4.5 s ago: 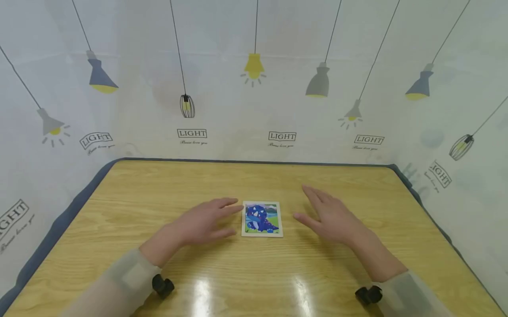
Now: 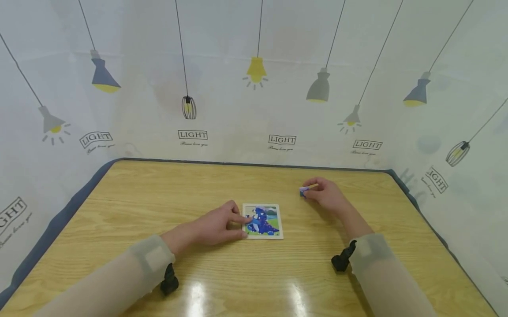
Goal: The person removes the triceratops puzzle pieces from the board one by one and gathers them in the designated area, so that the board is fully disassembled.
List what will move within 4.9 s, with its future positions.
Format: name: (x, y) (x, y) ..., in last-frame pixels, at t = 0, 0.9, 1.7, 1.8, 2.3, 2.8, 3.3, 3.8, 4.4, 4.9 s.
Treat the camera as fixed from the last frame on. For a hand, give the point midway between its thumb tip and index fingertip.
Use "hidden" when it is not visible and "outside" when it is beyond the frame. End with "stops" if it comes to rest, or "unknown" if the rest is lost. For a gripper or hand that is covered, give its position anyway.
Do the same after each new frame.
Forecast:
right hand: (301, 188) (297, 188) (299, 186) (299, 184) (269, 197) (260, 208) (261, 210) (261, 209) (261, 206) (264, 203)

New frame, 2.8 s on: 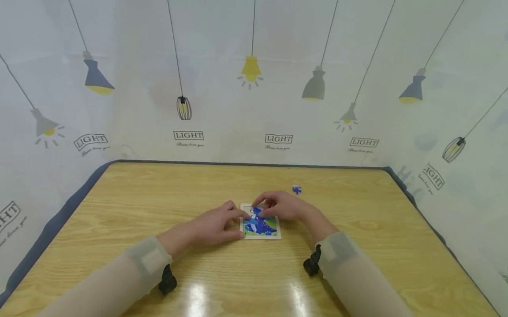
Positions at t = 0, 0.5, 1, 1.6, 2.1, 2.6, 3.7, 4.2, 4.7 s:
blue and white puzzle piece: (258, 211) (258, 211) (258, 211) (259, 210) (260, 207) (290, 201) (310, 190) stops
right hand: (257, 208) (258, 210) (258, 209) (259, 206) (261, 203) (291, 196) (311, 186) stops

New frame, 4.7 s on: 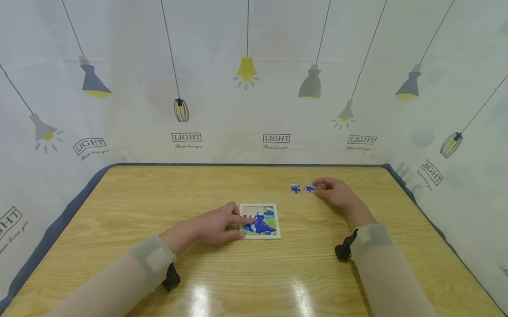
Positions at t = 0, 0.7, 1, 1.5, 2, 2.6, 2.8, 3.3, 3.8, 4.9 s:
puzzle piece with mountain scenery: (269, 211) (269, 211) (269, 211) (269, 211) (269, 212) (269, 210) (268, 210) (271, 209) (304, 199) (329, 189)
right hand: (311, 186) (303, 189) (285, 198) (267, 207) (266, 212) (265, 209) (266, 206) (270, 203) (301, 194) (326, 186)

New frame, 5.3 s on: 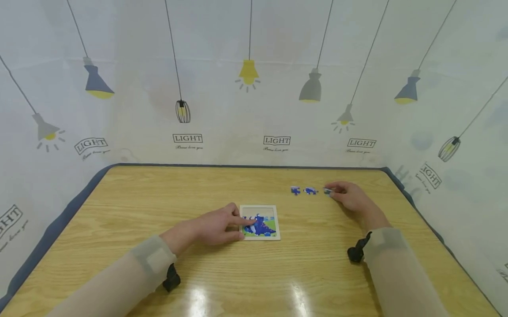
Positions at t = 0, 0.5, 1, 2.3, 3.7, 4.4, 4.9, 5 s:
light blue puzzle piece: hidden hidden hidden (249, 222) (249, 221) (259, 208) (297, 204) (299, 204)
right hand: (325, 188) (325, 187) (309, 187) (255, 214) (253, 219) (263, 204) (297, 199) (300, 199)

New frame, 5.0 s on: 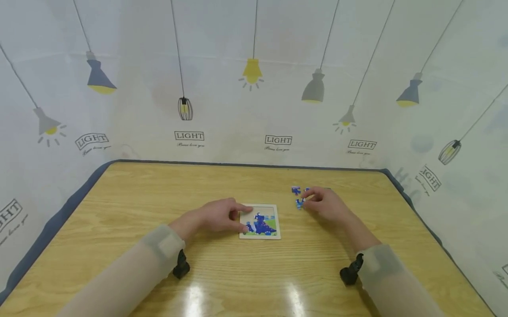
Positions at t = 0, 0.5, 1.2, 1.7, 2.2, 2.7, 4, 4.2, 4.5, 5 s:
dark blue puzzle piece: (260, 220) (260, 220) (260, 220) (260, 220) (260, 220) (260, 220) (261, 218) (261, 216) (273, 212) (310, 205)
right hand: (300, 199) (297, 199) (299, 201) (299, 199) (276, 205) (262, 215) (262, 211) (263, 209) (274, 203) (309, 196)

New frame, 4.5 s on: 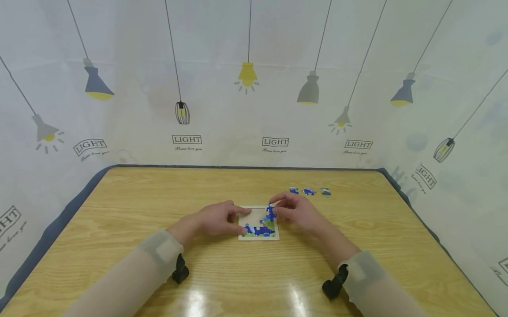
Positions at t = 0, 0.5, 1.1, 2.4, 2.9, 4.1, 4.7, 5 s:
dark blue puzzle piece: (271, 213) (308, 206) (314, 206) (313, 205) hidden (313, 206) stops
right hand: (272, 204) (307, 197) (313, 200) (311, 201) (297, 204) (267, 219) (268, 218) (270, 215)

